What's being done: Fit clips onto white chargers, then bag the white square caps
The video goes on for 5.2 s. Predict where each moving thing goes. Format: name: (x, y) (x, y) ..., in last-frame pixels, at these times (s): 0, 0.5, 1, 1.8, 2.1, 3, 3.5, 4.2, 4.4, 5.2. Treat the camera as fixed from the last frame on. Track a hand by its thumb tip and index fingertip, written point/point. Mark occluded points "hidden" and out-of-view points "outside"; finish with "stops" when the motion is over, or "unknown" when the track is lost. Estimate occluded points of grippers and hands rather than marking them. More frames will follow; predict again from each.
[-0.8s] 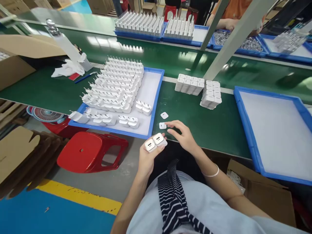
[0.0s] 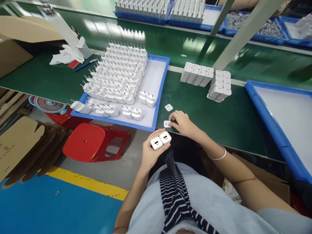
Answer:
pair of white chargers: (160, 140) (176, 140) (193, 145) (199, 148) (198, 149) (175, 141) (165, 145) (177, 146) (188, 145) (198, 145)
white square cap: (167, 124) (181, 133) (216, 128) (210, 145) (207, 145) (180, 138) (170, 142) (184, 144) (194, 142) (205, 139)
white square cap: (169, 107) (169, 107) (169, 107) (169, 107) (169, 107) (169, 107) (171, 105) (199, 124) (213, 131) (205, 147)
left hand: (170, 144)/(167, 134) (185, 147)/(180, 137) (201, 151)/(201, 135) (201, 150)/(210, 136) (199, 151)/(209, 138) (184, 146)/(180, 132) (174, 150)/(171, 135) (187, 152)/(186, 137) (196, 149)/(197, 136) (206, 147)/(209, 137)
right hand: (169, 123)/(169, 122) (184, 129)/(177, 131) (215, 131)/(215, 132) (214, 148)/(208, 140) (211, 148)/(205, 138) (182, 116)/(183, 113) (168, 109)/(170, 109) (202, 124)/(198, 124) (214, 133)/(210, 131) (208, 149)/(202, 142)

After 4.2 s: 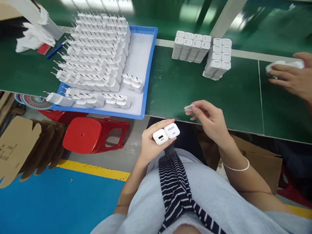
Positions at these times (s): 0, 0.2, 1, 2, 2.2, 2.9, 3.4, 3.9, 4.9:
pair of white chargers: (166, 134) (178, 131) (188, 131) (188, 132) (187, 133) (185, 131) (186, 133) (180, 134) (133, 107)
white square cap: (172, 131) (183, 128) (195, 124) (194, 126) (194, 127) (192, 126) (193, 131) (186, 132) hidden
white square cap: (189, 108) (203, 114) (193, 133) (189, 136) (188, 135) (183, 133) (181, 135) (173, 136) hidden
left hand: (176, 139)/(175, 123) (186, 135)/(186, 121) (197, 132)/(199, 121) (191, 132)/(200, 122) (191, 132)/(198, 123) (192, 133)/(195, 122) (196, 138)/(197, 123) (192, 141)/(190, 123) (132, 119)/(129, 110)
right hand: (192, 108)/(188, 108) (204, 117)/(200, 115) (196, 135)/(192, 128) (192, 137)/(197, 123) (191, 137)/(197, 123) (186, 135)/(197, 125) (203, 128)/(200, 127) (190, 140)/(194, 117) (137, 106)/(132, 94)

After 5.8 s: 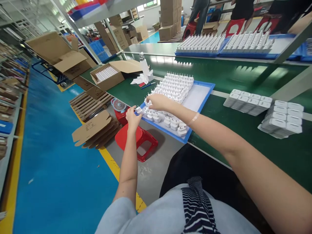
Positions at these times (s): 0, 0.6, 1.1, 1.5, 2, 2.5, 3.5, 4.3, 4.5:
row of white chargers: (155, 116) (155, 116) (150, 115) (146, 110) (144, 106) (144, 109) hidden hidden hidden
small group of white chargers: (171, 123) (171, 123) (171, 123) (171, 123) (171, 123) (168, 121) (150, 110) hidden hidden
small group of white chargers: (182, 129) (182, 129) (182, 129) (182, 129) (182, 129) (182, 129) (182, 129) (153, 113) (156, 110)
left hand: (142, 114)/(138, 109) (142, 112)/(140, 108) (149, 119)/(149, 109) (144, 112)/(145, 110) (145, 111)/(143, 105) (165, 118)/(166, 119) (155, 114)/(146, 107) (154, 114)/(153, 114) (155, 113)/(151, 110)
right hand: (152, 109)/(150, 105) (140, 108)/(141, 104) (153, 119)/(154, 113) (150, 109)/(150, 108) (149, 103)/(143, 101) (172, 122)/(171, 122) (179, 118)/(174, 115) (156, 112)/(155, 113) (163, 105)/(157, 104)

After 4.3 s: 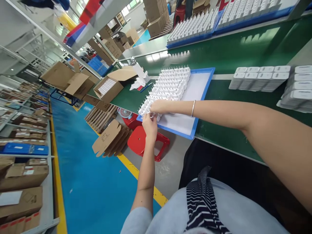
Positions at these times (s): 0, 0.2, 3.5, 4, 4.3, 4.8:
left hand: (155, 114)/(155, 114) (156, 114)/(152, 112) (216, 164)/(215, 154) (205, 165)/(200, 151) (212, 167)/(209, 154) (209, 165)/(207, 153)
right hand: (157, 112)/(156, 113) (162, 104)/(156, 104) (286, 217)/(275, 206) outside outside outside

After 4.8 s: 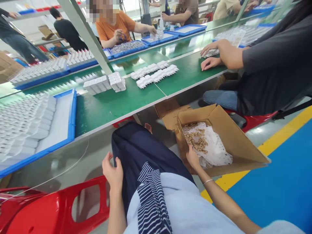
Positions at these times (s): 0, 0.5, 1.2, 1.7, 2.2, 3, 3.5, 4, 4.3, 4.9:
plastic-wrapped pack of white caps: (116, 79) (116, 79) (116, 79) (116, 79) (116, 79) (110, 80) (114, 82) (107, 72) (93, 99) (98, 99)
open cardboard box: (214, 143) (213, 142) (210, 137) (212, 146) (195, 136) (178, 131) stops
left hand: (117, 158)/(110, 152) (114, 161)/(99, 159) (130, 126)/(121, 119) (136, 114)/(136, 104) (135, 116)/(134, 105) (101, 105)/(100, 100) (101, 103)/(100, 98) (88, 95)/(93, 94) (84, 90)/(88, 91) (90, 90)/(92, 87)
right hand: (189, 151)/(189, 145) (187, 153)/(188, 146) (183, 135)/(187, 128) (189, 142)/(184, 141) (176, 140)/(177, 134) (109, 86)/(113, 83) (115, 80)/(117, 81) (110, 69)/(111, 75) (96, 109)/(90, 102) (91, 92)/(94, 93)

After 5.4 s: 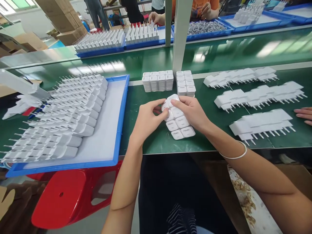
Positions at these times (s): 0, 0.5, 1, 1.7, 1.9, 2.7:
plastic-wrapped pack of white caps: (177, 118) (179, 132) (178, 132) (180, 136) (179, 135) (197, 137)
left hand: (168, 109)/(170, 101) (160, 123)/(165, 120) (165, 121)/(170, 117) (166, 120)/(165, 132) (161, 116)/(157, 127) (142, 108)/(142, 113)
right hand: (171, 101)/(173, 109) (163, 118)/(172, 124) (166, 129)/(167, 129) (172, 136)/(171, 135) (171, 135)/(171, 134) (186, 134)/(187, 135)

